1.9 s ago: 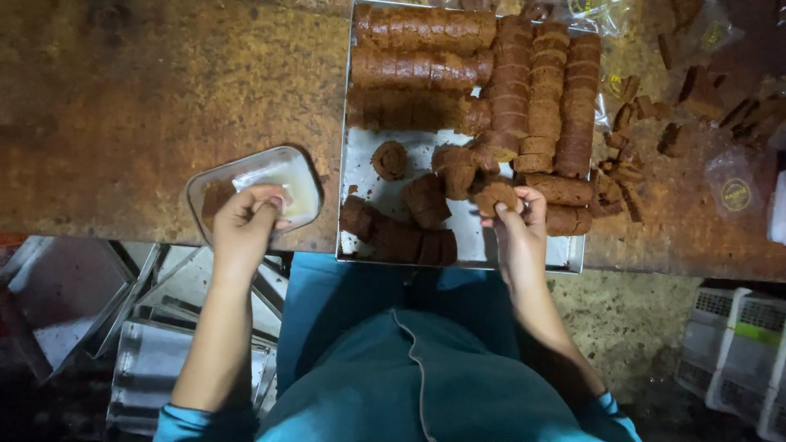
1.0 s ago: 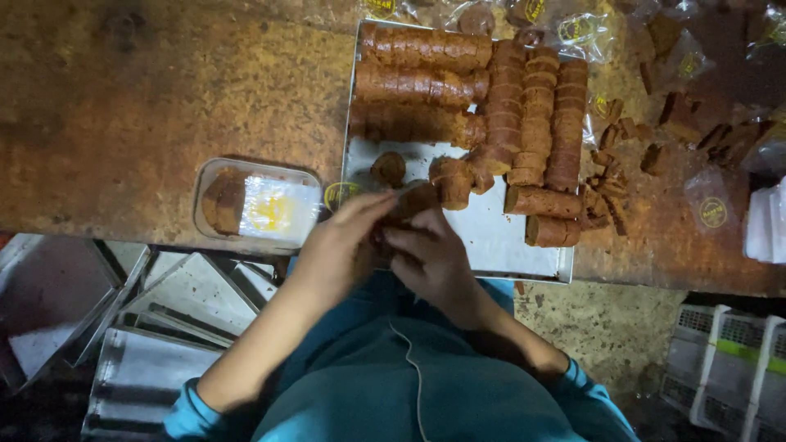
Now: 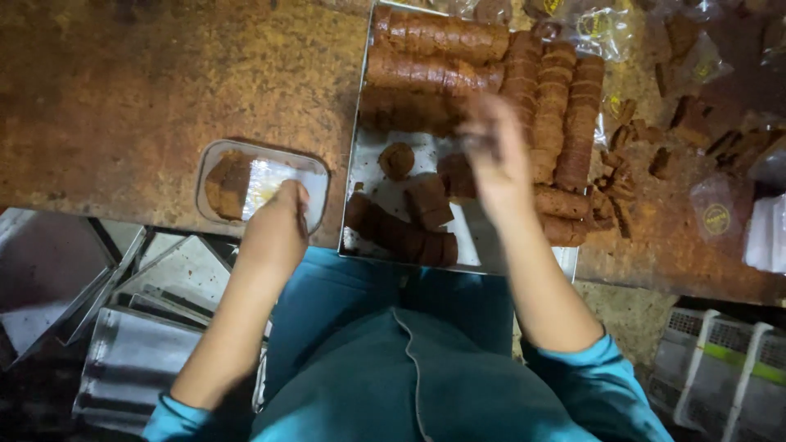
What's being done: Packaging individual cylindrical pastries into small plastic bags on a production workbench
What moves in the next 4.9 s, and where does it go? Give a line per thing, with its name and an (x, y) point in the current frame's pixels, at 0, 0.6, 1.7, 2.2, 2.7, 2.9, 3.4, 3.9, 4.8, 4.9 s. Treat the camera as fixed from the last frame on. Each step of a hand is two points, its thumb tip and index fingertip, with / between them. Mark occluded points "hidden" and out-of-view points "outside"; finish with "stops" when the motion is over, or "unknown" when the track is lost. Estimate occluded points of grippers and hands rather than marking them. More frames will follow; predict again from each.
brown pastry slice: (395, 160) (321, 179) (386, 212) hidden hidden hidden hidden hidden hidden hidden
brown pastry slice: (361, 212) hidden hidden (358, 214) (333, 202) (340, 211) (404, 187) (481, 222) hidden hidden
clear bag with yellow logo: (280, 190) (297, 209) (356, 195) hidden hidden hidden hidden hidden hidden hidden
clear bag with yellow logo: hidden hidden hidden (300, 200) (324, 184) (341, 184) (392, 178) (479, 225) hidden hidden
clear bag with yellow logo: hidden hidden hidden hidden hidden hidden hidden (389, 167) (435, 225) (428, 231)
left hand: (301, 219)/(303, 206) (295, 207)/(302, 178) (386, 263)/(403, 246) (329, 205)/(309, 212) (321, 218)/(328, 178) (326, 225)/(342, 185) (347, 210)/(341, 196) (404, 201)/(411, 183) (384, 201)/(378, 176) (387, 209)/(372, 179)
right hand: (469, 138)/(480, 95) (330, 202)/(343, 175) (380, 205)/(389, 196) (359, 223)/(339, 190) (342, 214)/(338, 197) (337, 222)/(330, 205) (413, 180)/(405, 172) (494, 219)/(470, 201) (458, 223)/(461, 227) (457, 221)/(458, 226)

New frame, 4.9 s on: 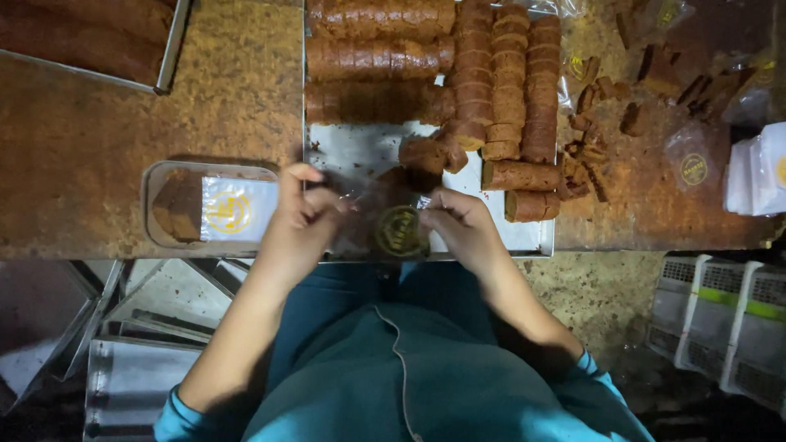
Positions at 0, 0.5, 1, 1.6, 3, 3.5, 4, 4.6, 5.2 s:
brown pastry slice: hidden (381, 158) (344, 214) (354, 216) hidden hidden hidden hidden hidden
brown pastry slice: hidden hidden hidden hidden (388, 185) (395, 190) (345, 219) (330, 192) (323, 192)
clear bag with yellow logo: (388, 227) (330, 219) (283, 173) (328, 166) hidden hidden hidden hidden hidden
clear bag with yellow logo: (237, 209) (237, 209) (237, 209) (237, 209) (239, 207) (240, 210) (321, 167) (307, 153) (311, 170)
left hand: (344, 210)/(321, 181) (289, 221)/(276, 217) (315, 211)/(319, 172) (337, 226)/(343, 184) (282, 236)/(279, 227) (271, 229)/(268, 219) (331, 225)/(340, 181) (350, 225)/(362, 218) (359, 257)/(374, 229)
right hand: (418, 213)/(418, 218) (378, 143)/(380, 135) (356, 228)/(351, 203) (346, 238)/(339, 194) (507, 126)/(517, 118) (406, 194)/(391, 173) (358, 237)/(339, 216) (331, 198)/(330, 179) (384, 202)/(362, 191)

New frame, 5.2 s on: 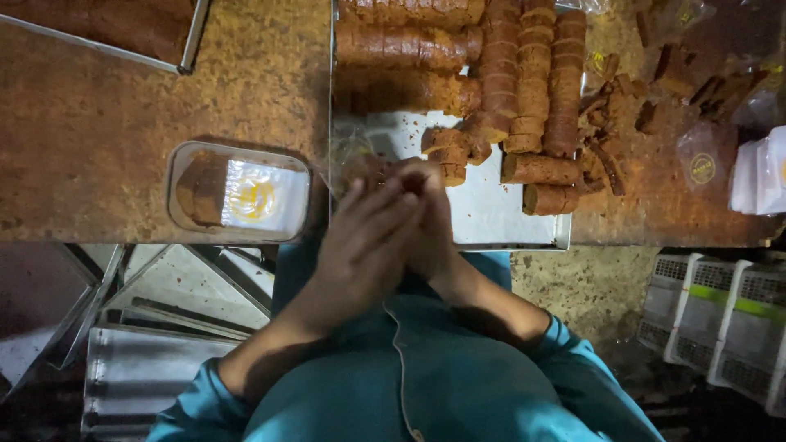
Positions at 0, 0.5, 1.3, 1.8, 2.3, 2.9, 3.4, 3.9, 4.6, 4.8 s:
brown pastry slice: hidden (379, 176) (392, 194) hidden hidden hidden hidden hidden hidden hidden
brown pastry slice: (383, 210) (383, 210) (382, 211) (382, 212) (385, 160) (395, 194) hidden hidden hidden hidden
brown pastry slice: hidden hidden hidden hidden hidden hidden (434, 165) (416, 168) (387, 227) (398, 224)
clear bag with yellow logo: (262, 198) (264, 192) (358, 179) hidden hidden hidden hidden hidden hidden hidden
clear bag with yellow logo: hidden hidden (259, 202) (260, 195) (269, 202) (372, 184) hidden hidden hidden hidden
clear bag with yellow logo: hidden hidden hidden hidden hidden (263, 204) (264, 197) (260, 198) (342, 185) (342, 176)
left hand: (403, 242)/(421, 214) (308, 215)/(300, 213) (374, 233)/(384, 197) (295, 224)/(298, 217) (301, 224)/(311, 208) (396, 243)/(411, 209) (293, 212)/(293, 207) (269, 221)/(270, 216) (354, 240)/(367, 193) (379, 235)/(395, 206)
right hand: (422, 188)/(397, 177) (385, 180)/(378, 147) (379, 192)/(378, 146) (392, 225)/(374, 177) (388, 179)/(411, 153) (379, 200)/(381, 165) (437, 212)/(428, 188) (425, 181)/(434, 155) (384, 246)/(366, 203) (384, 234)/(373, 217)

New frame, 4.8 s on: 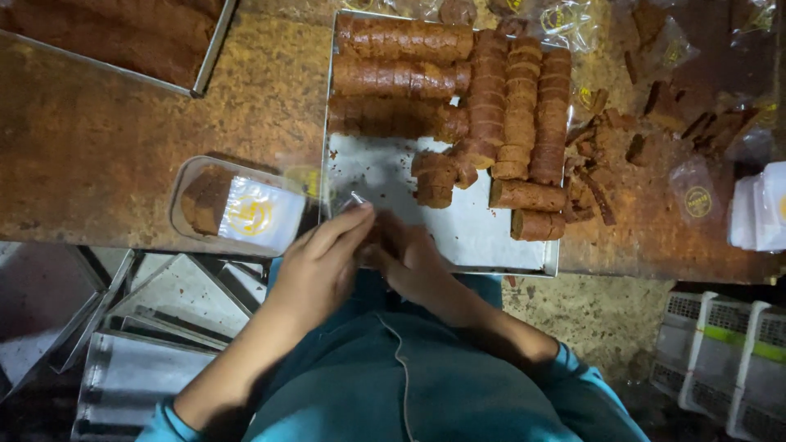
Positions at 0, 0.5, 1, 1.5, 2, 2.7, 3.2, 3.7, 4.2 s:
brown pastry slice: (378, 236) (426, 213) hidden hidden hidden hidden hidden hidden hidden
brown pastry slice: (386, 246) (386, 246) (376, 221) (350, 219) (364, 239) (362, 223) (363, 221) (381, 226) (387, 233)
clear bag with yellow logo: (322, 187) (416, 217) hidden hidden hidden hidden hidden hidden hidden
clear bag with yellow logo: (258, 214) (258, 214) (253, 209) (275, 171) (250, 180) (335, 208) (344, 203) (358, 231) (342, 207)
left hand: (358, 245)/(374, 218) (338, 230)/(344, 218) (290, 227)/(281, 225) (321, 225)/(337, 188) (281, 213)/(284, 186) (349, 242)/(356, 209) (351, 238)/(355, 192) (364, 252)/(374, 212) (372, 244)/(387, 217)
right hand: (366, 246)/(357, 229) (438, 211)/(405, 190) (385, 234)/(375, 205) (346, 234)/(340, 208) (363, 251)/(368, 235) (371, 242)/(383, 209) (373, 232)/(364, 211) (379, 257)/(394, 206) (380, 245)/(376, 186)

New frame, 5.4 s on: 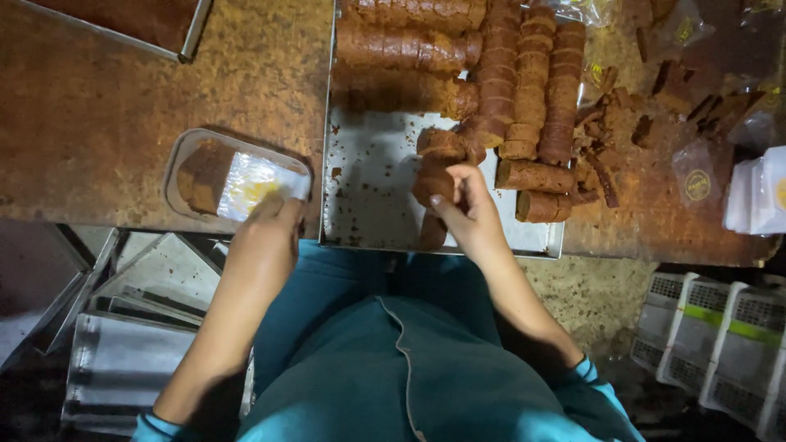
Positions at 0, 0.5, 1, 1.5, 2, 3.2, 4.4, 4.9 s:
brown pastry slice: (432, 187) (378, 217) (415, 227) hidden hidden hidden hidden hidden
brown pastry slice: (432, 231) (424, 231) (416, 231) (408, 231) (389, 209) hidden hidden hidden
brown pastry slice: (436, 161) (436, 161) (436, 161) (436, 161) (436, 161) (432, 180) (430, 178) hidden
brown pastry slice: hidden hidden hidden (446, 152) (446, 152) (446, 152) (446, 152) (444, 170)
clear bag with yellow logo: (260, 189) (328, 192) (402, 224) hidden hidden hidden hidden hidden
clear bag with yellow logo: hidden (260, 186) (260, 186) (265, 181) (342, 183) hidden hidden hidden
clear bag with yellow logo: hidden hidden hidden hidden (263, 185) (270, 174) (424, 181) hidden
left hand: (303, 224)/(298, 214) (339, 228)/(348, 192) (371, 217)/(375, 198) (287, 208)/(288, 200) (362, 214)/(378, 170) (286, 202)/(305, 185) (421, 256)/(437, 228) (308, 204)/(304, 202)
right hand: (437, 198)/(449, 172) (386, 239)/(403, 206) (431, 217)/(417, 210) (401, 238)/(406, 212) (397, 229)/(389, 199) (421, 192)/(437, 178) (424, 183)/(427, 157) (442, 192)/(449, 164)

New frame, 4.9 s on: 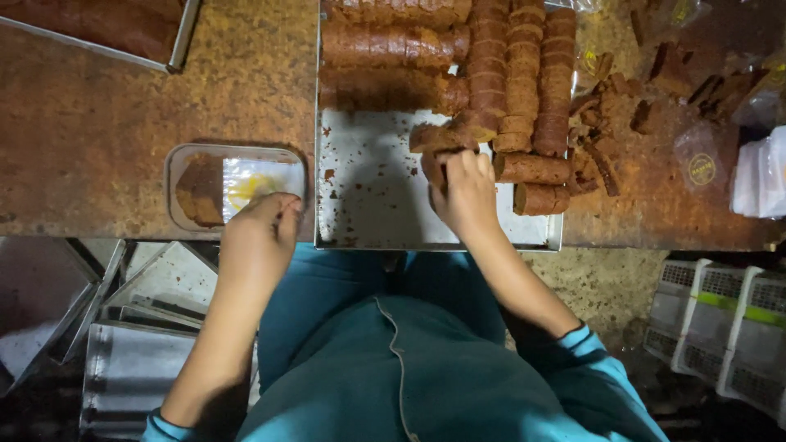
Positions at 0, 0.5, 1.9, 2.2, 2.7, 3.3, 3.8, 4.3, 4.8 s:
brown pastry slice: (437, 167) (377, 202) hidden hidden hidden hidden hidden hidden hidden
brown pastry slice: (426, 138) (426, 138) (447, 172) (394, 191) (409, 224) hidden hidden hidden hidden
brown pastry slice: (463, 141) (463, 141) (463, 141) (463, 141) (463, 141) (421, 185) (369, 204) hidden hidden
brown pastry slice: hidden hidden hidden hidden (472, 124) (472, 124) (472, 124) (472, 124) (426, 164)
clear bag with yellow logo: (258, 188) (335, 202) hidden hidden hidden hidden hidden hidden hidden
clear bag with yellow logo: hidden (254, 190) (276, 222) (350, 222) (396, 222) hidden hidden hidden hidden
clear bag with yellow logo: hidden hidden hidden (257, 191) (257, 191) (264, 192) (322, 161) hidden hidden
left hand: (300, 208)/(297, 206) (331, 227)/(349, 189) (282, 208)/(287, 192) (345, 242)/(360, 200) (386, 257)/(395, 227) (286, 207)/(288, 194) (355, 204)/(361, 171) (310, 224)/(314, 213) (310, 217)/(313, 206)
right hand: (436, 189)/(442, 161) (370, 213)/(394, 197) (441, 180)/(443, 143) (398, 210)/(414, 176) (403, 212)/(394, 203) (424, 198)/(438, 174) (373, 227)/(358, 185) (476, 134)/(495, 83) (442, 149)/(453, 146)

